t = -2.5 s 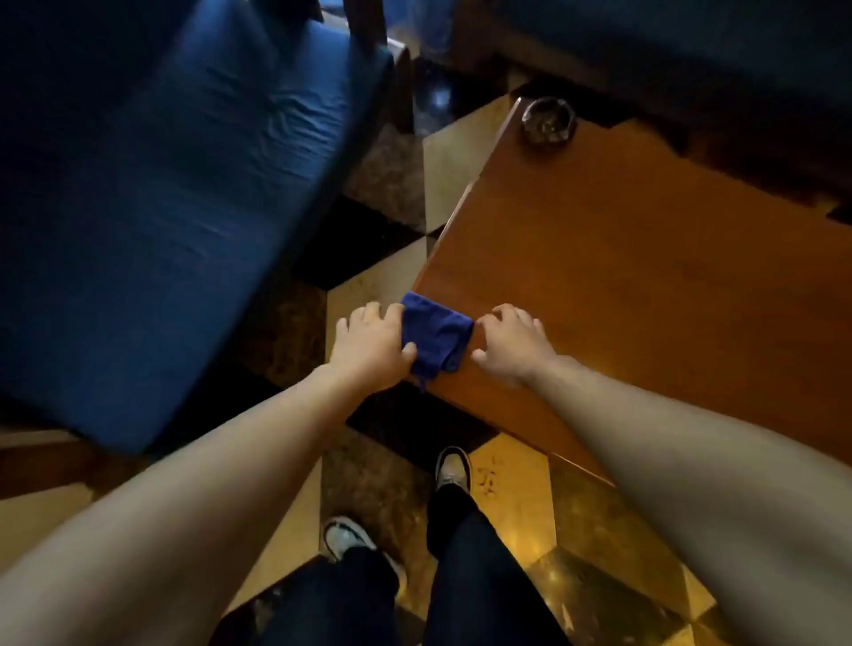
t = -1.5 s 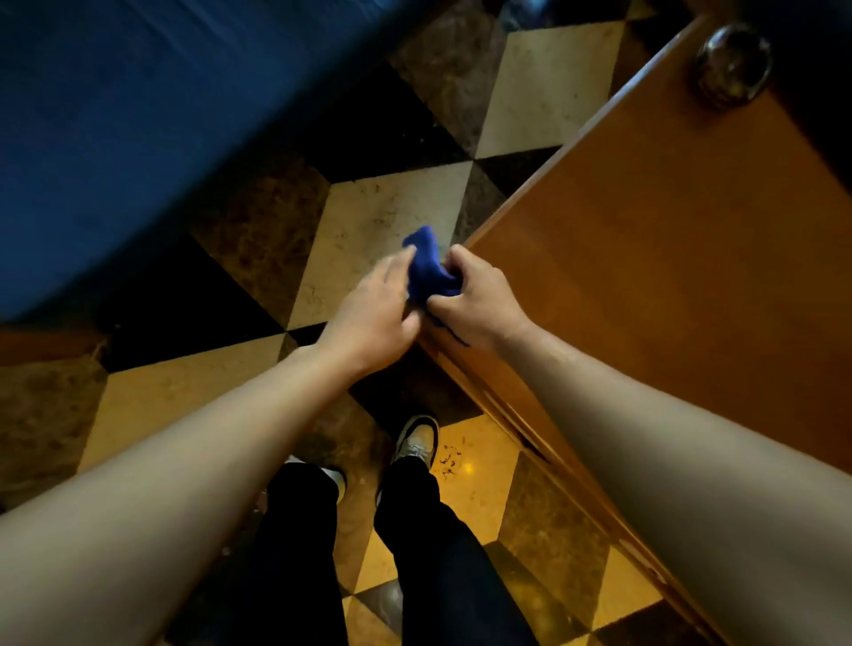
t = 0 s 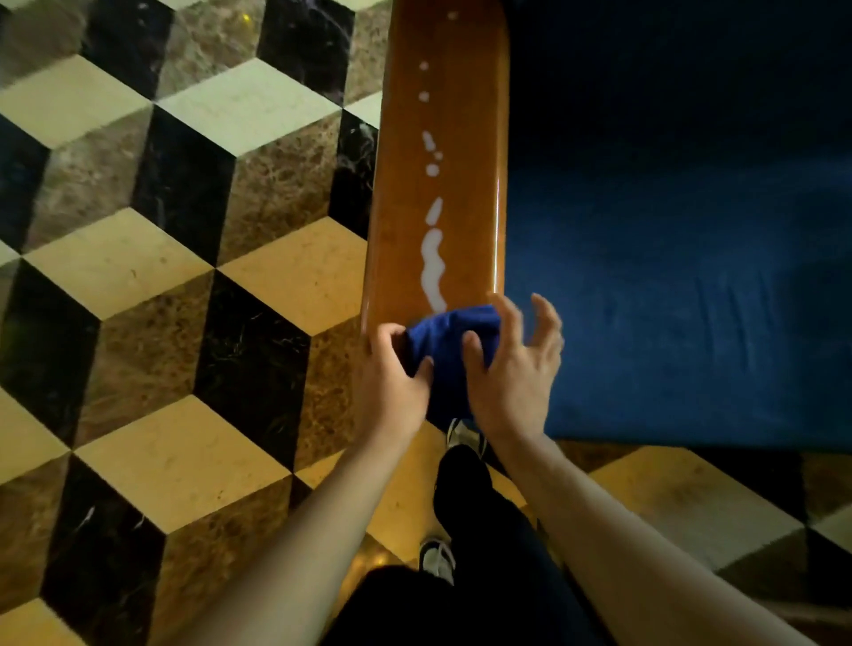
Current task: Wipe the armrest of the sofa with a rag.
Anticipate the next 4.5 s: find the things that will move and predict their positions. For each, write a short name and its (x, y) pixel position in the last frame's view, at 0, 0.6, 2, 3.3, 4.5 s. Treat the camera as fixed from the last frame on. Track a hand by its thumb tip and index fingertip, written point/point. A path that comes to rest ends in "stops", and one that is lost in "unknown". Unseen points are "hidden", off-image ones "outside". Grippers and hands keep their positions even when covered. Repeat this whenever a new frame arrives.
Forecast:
blue rag: (450, 349) (474, 241) (425, 255) (422, 15) outside
left hand: (426, 357)/(398, 335) (347, 287)/(344, 322) (349, 167)/(381, 212) (362, 12)/(396, 49) outside/(396, 30)
right hand: (461, 340)/(490, 300) (469, 201)/(499, 215) (396, 247)/(455, 208) (390, 26)/outside (395, 8)/outside

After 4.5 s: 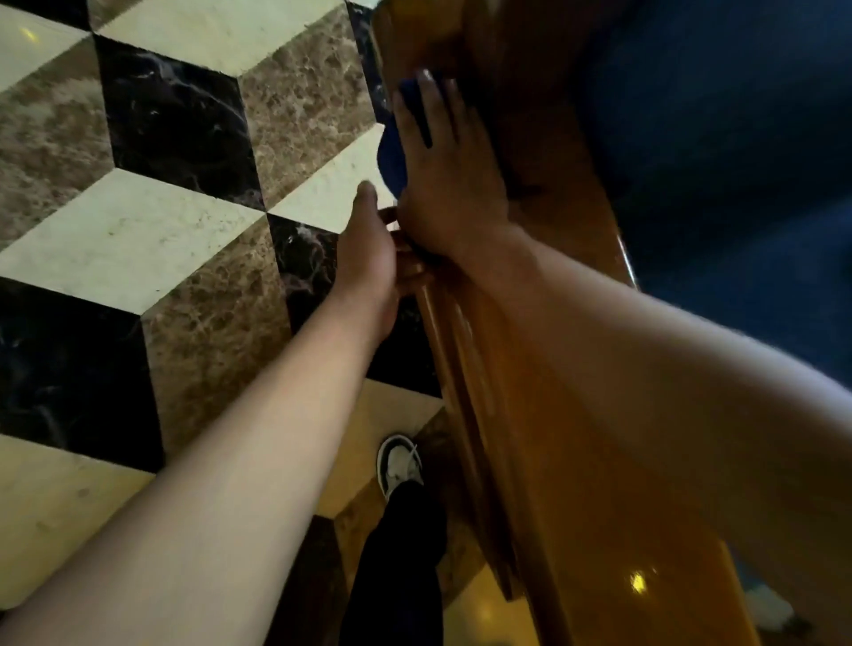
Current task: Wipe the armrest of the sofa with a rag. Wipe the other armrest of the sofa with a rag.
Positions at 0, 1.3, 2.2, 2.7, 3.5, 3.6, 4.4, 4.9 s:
blue rag: (406, 140) (704, 571) outside outside outside outside outside outside
left hand: (371, 182)/(421, 214) (596, 572)/(535, 506) outside outside outside outside outside outside
right hand: (406, 177)/(410, 92) (716, 580)/(702, 564) outside outside outside outside outside outside

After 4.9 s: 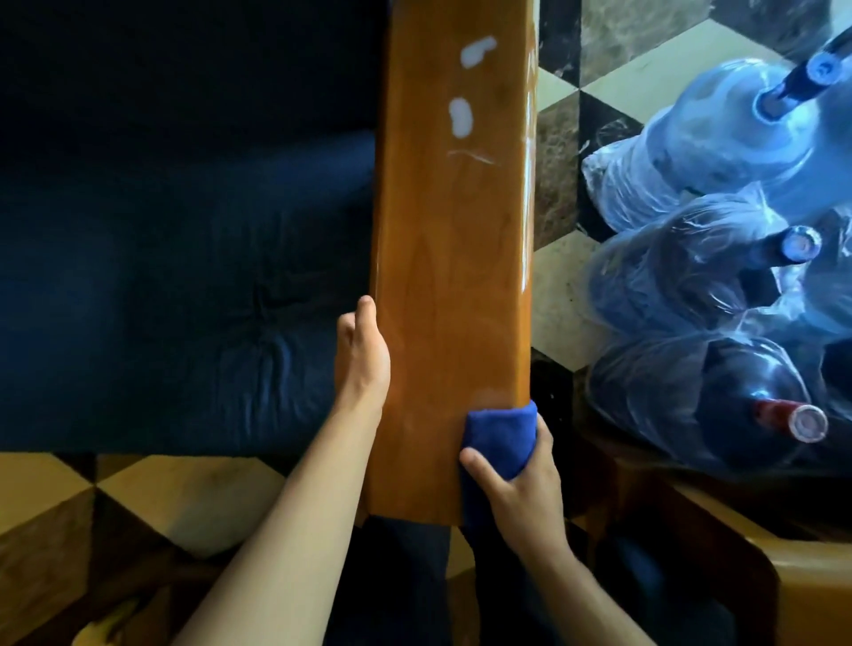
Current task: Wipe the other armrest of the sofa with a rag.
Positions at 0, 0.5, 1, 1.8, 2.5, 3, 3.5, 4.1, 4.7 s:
blue rag: (498, 453) (494, 172) (405, 170) outside (459, 78) (423, 199) (388, 387) (449, 372) (597, 500)
left hand: (359, 295)/(361, 308) (334, 242)/(380, 279) (320, 210)/(353, 230) (389, 28)/(383, 69) (371, 114)/(395, 144) (376, 298)/(382, 315) (393, 460)/(369, 452) (379, 426)/(376, 425) (504, 521)/(465, 489)
right hand: (455, 434)/(509, 386) (463, 173)/(505, 124) (370, 192)/(386, 180) outside (438, 121)/(422, 71) (411, 215)/(385, 178) (358, 411)/(389, 373) (452, 399)/(426, 346) (587, 509)/(580, 517)

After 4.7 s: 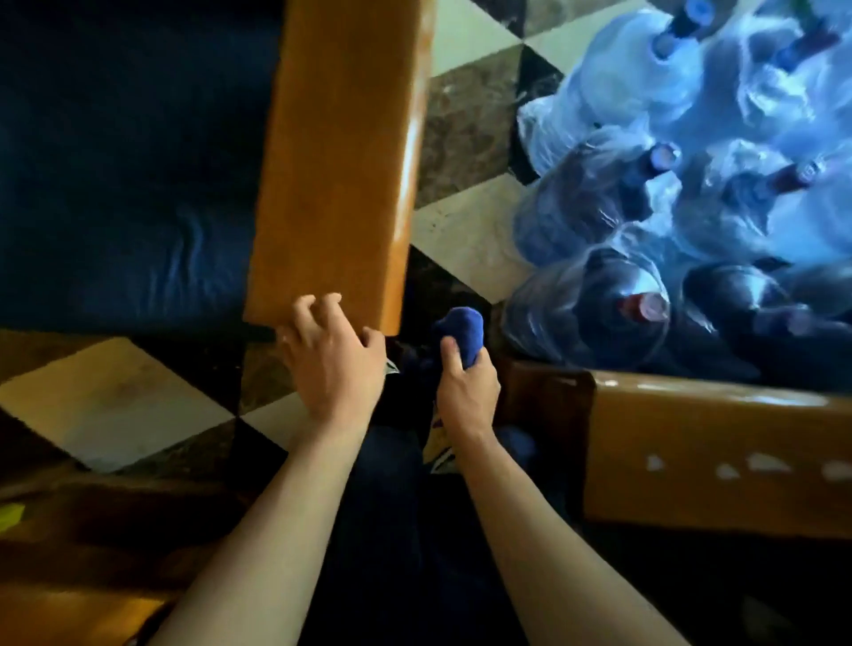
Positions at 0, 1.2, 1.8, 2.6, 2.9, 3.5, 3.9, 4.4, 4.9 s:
blue rag: (461, 333) (799, 395) outside outside outside outside (809, 370) (607, 370) (649, 442)
left hand: (367, 330)/(336, 304) (669, 312)/(640, 342) (770, 346)/(723, 372) outside outside outside (760, 349)/(717, 383) (605, 318)/(592, 353) (772, 366)/(710, 376)
right hand: (450, 338)/(447, 352) (751, 367)/(750, 368) (847, 416)/outside outside outside outside (846, 369)/(842, 385) (574, 385)/(574, 377) outside

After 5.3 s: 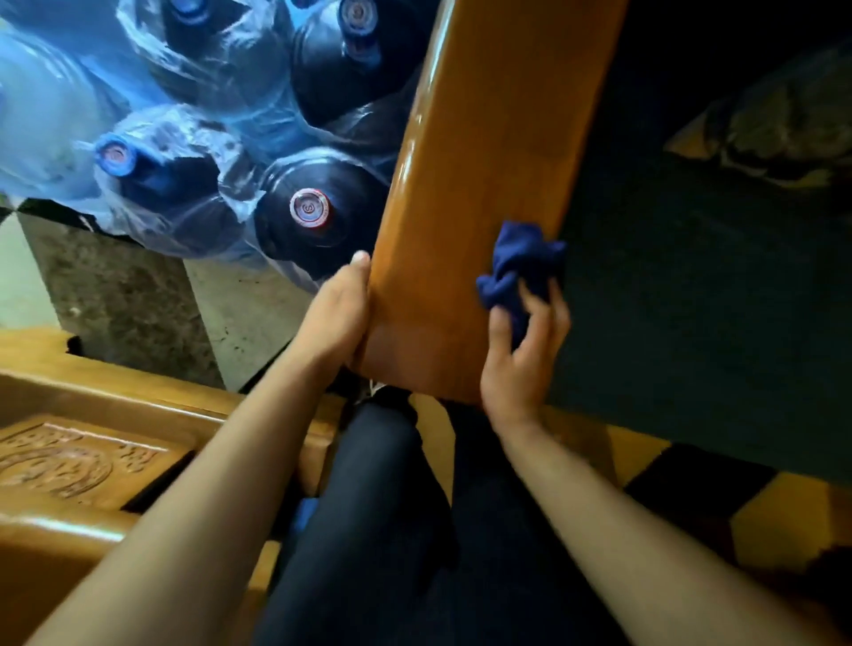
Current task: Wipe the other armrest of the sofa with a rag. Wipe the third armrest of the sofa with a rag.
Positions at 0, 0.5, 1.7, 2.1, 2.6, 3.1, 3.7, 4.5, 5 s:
blue rag: (520, 273) (369, 340) outside outside outside outside outside outside outside
left hand: (357, 254)/(384, 283) (311, 331)/(356, 343) outside outside outside outside outside outside outside
right hand: (490, 324)/(507, 303) (333, 387)/(343, 359) outside outside outside outside outside outside outside

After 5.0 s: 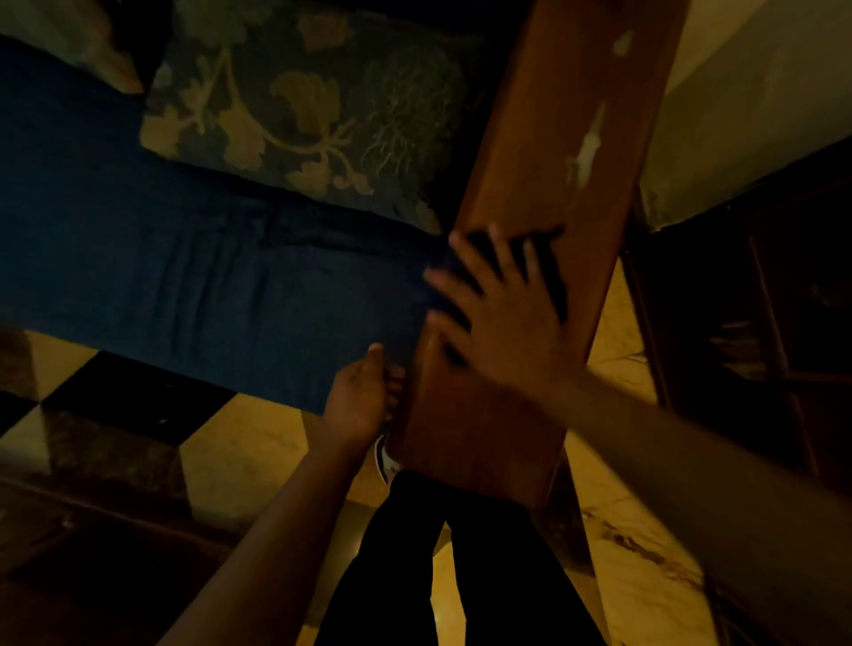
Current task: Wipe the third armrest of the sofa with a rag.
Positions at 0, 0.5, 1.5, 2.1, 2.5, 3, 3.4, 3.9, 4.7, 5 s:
blue rag: (499, 280) (428, 430) (555, 220) (594, 13) (565, 157) outside (637, 59) (501, 185) (497, 424) (483, 283)
left hand: (376, 342)/(406, 376) (301, 386)/(340, 402) (449, 195)/(460, 226) (471, 74)/(495, 93) (467, 85)/(490, 110) (563, 38)/(514, 36) (519, 85)/(495, 106) (453, 311)/(421, 319) (456, 495)/(445, 477) (446, 491)/(448, 474)
right hand: (440, 298)/(445, 263) (392, 500)/(398, 474) (519, 231)/(560, 178) (584, 18)/outside (558, 194)/(528, 161) outside (608, 113)/(599, 81) (476, 218)/(467, 194) (515, 462)/(467, 441) (473, 334)/(453, 288)

